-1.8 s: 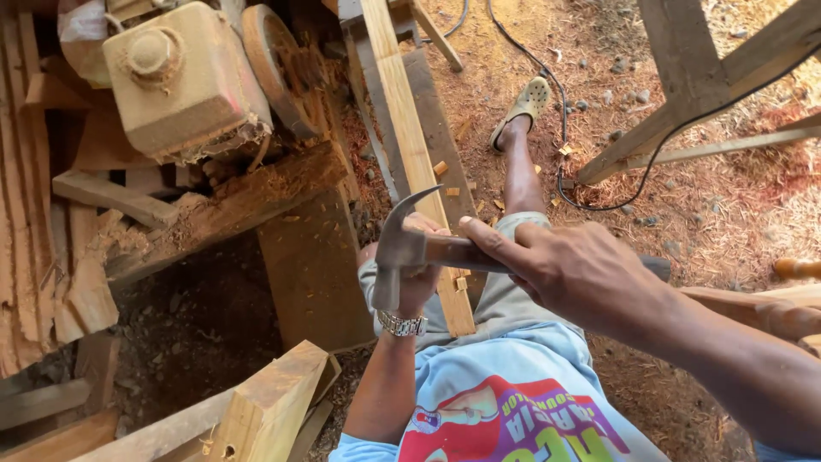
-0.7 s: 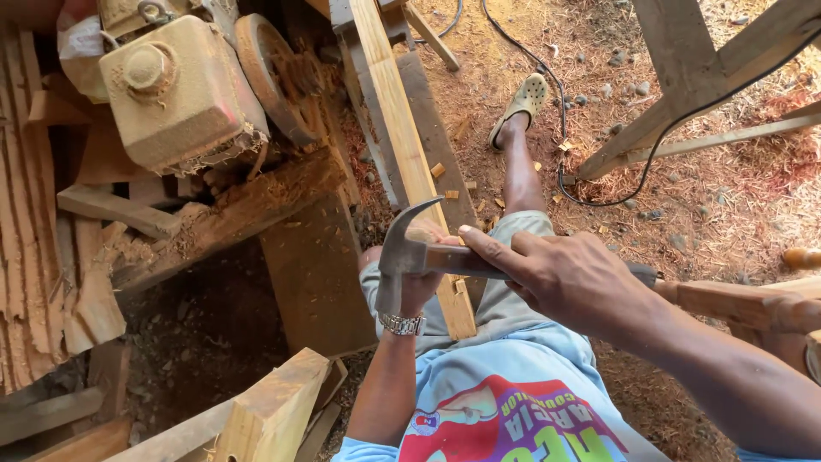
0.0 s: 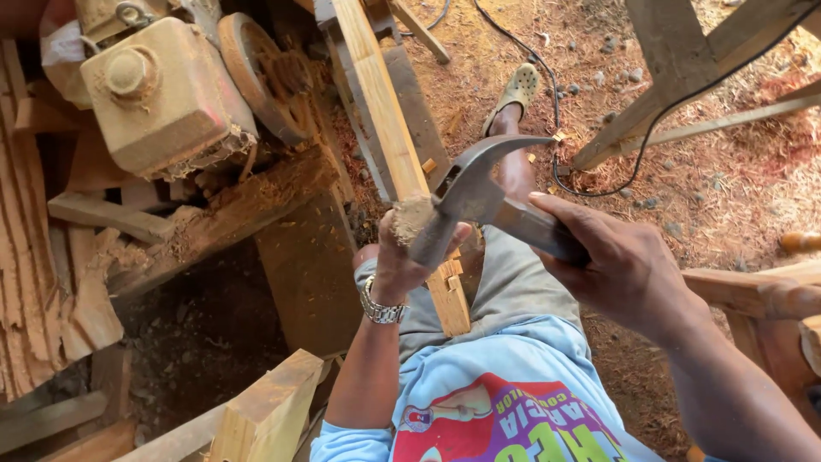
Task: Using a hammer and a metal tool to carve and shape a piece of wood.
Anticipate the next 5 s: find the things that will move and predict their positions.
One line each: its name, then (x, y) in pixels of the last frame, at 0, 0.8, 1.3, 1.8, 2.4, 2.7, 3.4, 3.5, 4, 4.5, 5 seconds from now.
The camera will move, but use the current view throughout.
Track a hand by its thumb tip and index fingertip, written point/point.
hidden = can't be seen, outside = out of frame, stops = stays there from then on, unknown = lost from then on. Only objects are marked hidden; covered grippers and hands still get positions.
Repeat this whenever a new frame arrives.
steel claw hammer: (513, 218) (522, 232) (531, 238) (539, 248) (542, 243) (541, 243) (541, 244) (537, 246) (492, 262) (461, 284) (444, 290)
wooden-handled chisel: (413, 221) (457, 248) (442, 243) (453, 250) (462, 243) (459, 243) (457, 243) (455, 247) (430, 253) (430, 257) (415, 264)
left hand: (466, 235)/(452, 212) (490, 272)/(476, 249) (487, 269)/(475, 246) (481, 272)/(474, 242) (480, 266)/(479, 239) (472, 264)/(474, 237) (473, 263)/(469, 244) (474, 265)/(471, 243) (469, 282)/(461, 256) (428, 263)/(446, 245) (452, 277)/(443, 241)
right hand: (542, 257)/(538, 197) (529, 266)/(527, 213) (544, 272)/(533, 214) (547, 275)/(534, 218) (536, 272)/(541, 218) (537, 269)/(540, 215) (537, 272)/(539, 217) (538, 275)/(538, 219) (546, 299)/(509, 230) (518, 305)/(471, 248) (509, 311)/(452, 256)

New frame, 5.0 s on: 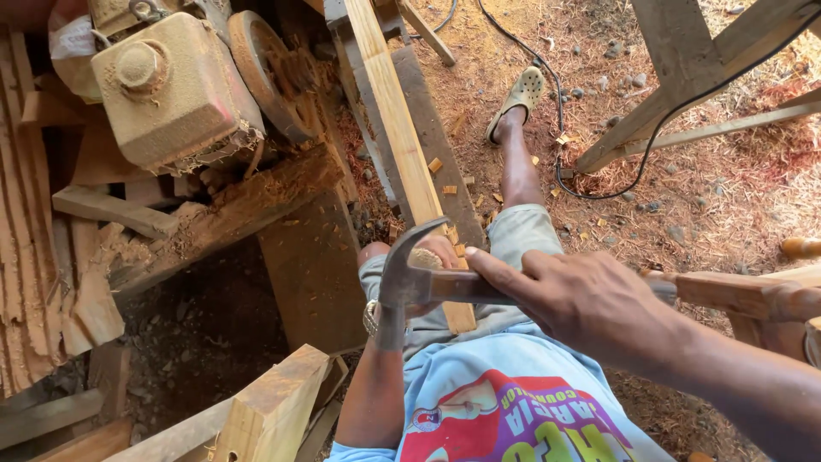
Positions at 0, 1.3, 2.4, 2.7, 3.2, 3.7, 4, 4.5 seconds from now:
steel claw hammer: (455, 286) (438, 316) (446, 324) (445, 279) (445, 276) (446, 276) (455, 303) (494, 266)
wooden-handled chisel: (423, 262) (406, 275) (410, 273) (409, 259) (411, 256) (411, 256) (415, 267) (474, 237)
left hand: (460, 275)/(452, 239) (448, 288)/(443, 280) (446, 269)/(446, 257) (455, 286)/(447, 269) (454, 273)/(441, 266) (452, 273)/(439, 254) (446, 264)/(437, 237) (462, 278)/(468, 257)
right hand: (520, 309)/(465, 252) (518, 312)/(460, 263) (518, 309)/(468, 252) (516, 277)/(456, 232) (511, 286)/(454, 242) (511, 286)/(453, 243) (511, 305)/(466, 250) (539, 295)/(513, 236)

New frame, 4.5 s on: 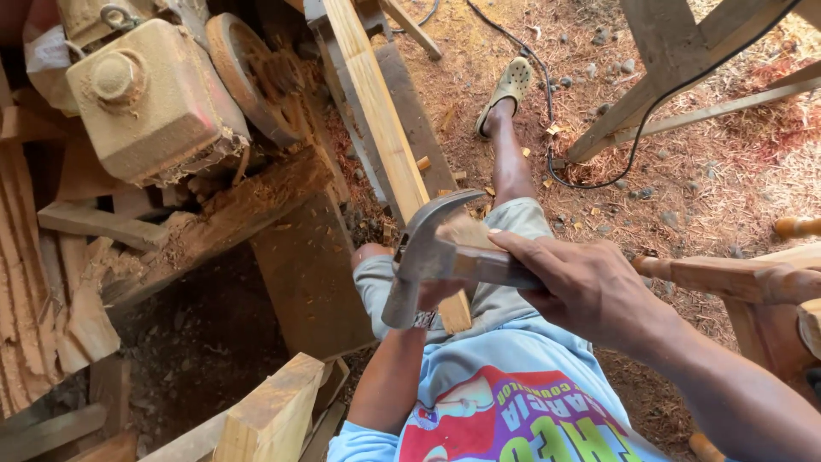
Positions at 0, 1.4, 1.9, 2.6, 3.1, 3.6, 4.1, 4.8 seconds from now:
steel claw hammer: (478, 264) (523, 254) (526, 254) (531, 253) (528, 251) (536, 261) (520, 281) (482, 306)
wooden-handled chisel: (459, 236) (450, 256) (449, 253) (449, 254) (447, 256) (452, 266) (437, 271) (412, 277)
left hand: (449, 277)/(454, 256) (495, 277)/(483, 246) (492, 277)/(483, 241) (490, 279)/(481, 230) (487, 280)/(480, 241) (474, 290)/(472, 251) (470, 300)/(460, 261) (462, 275)/(456, 262)
right hand: (525, 291)/(494, 234) (535, 279)/(523, 237) (535, 279)/(523, 237) (537, 273)/(527, 236) (535, 272)/(526, 237) (537, 279)/(526, 240) (553, 305)/(518, 245) (506, 315)/(458, 254)

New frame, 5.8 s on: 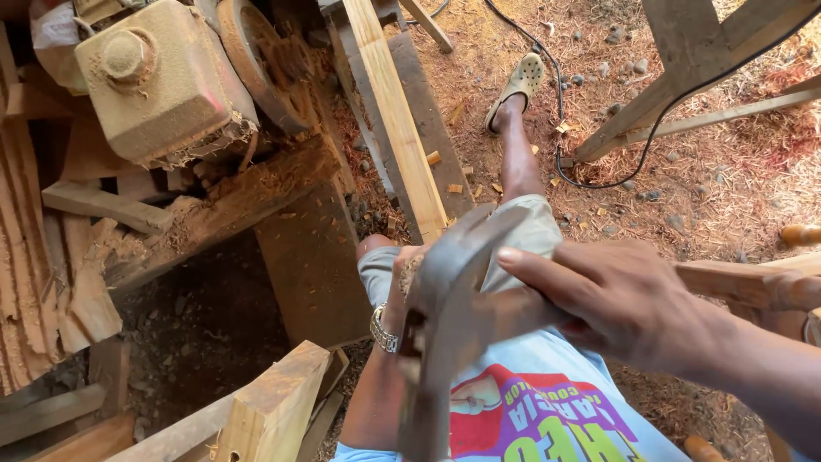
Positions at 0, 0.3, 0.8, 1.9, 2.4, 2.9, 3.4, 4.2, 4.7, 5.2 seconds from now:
steel claw hammer: (507, 313) (466, 288) (469, 298) (462, 338) (462, 329) (478, 350) (483, 339) (531, 270) (534, 277) (544, 273)
wooden-handled chisel: (412, 275) (429, 269) (428, 276) (426, 297) (421, 292) (411, 274) (414, 270) (447, 195) (386, 274) (429, 260)
left hand: (464, 324)/(486, 303) (436, 302)/(487, 294) (435, 274)/(456, 279) (461, 292)/(461, 268) (447, 291)/(454, 263) (426, 272)/(450, 278) (462, 285)/(453, 267) (473, 204)/(463, 190) (437, 274)/(420, 265) (478, 264)/(464, 254)
right hand: (528, 305)/(482, 244) (545, 297)/(479, 242) (547, 311)/(479, 251) (546, 324)/(488, 274) (535, 319)/(482, 270) (533, 326)/(486, 283) (530, 319)/(486, 272) (546, 294)/(556, 274) (536, 299)/(550, 275) (541, 297)/(559, 273)

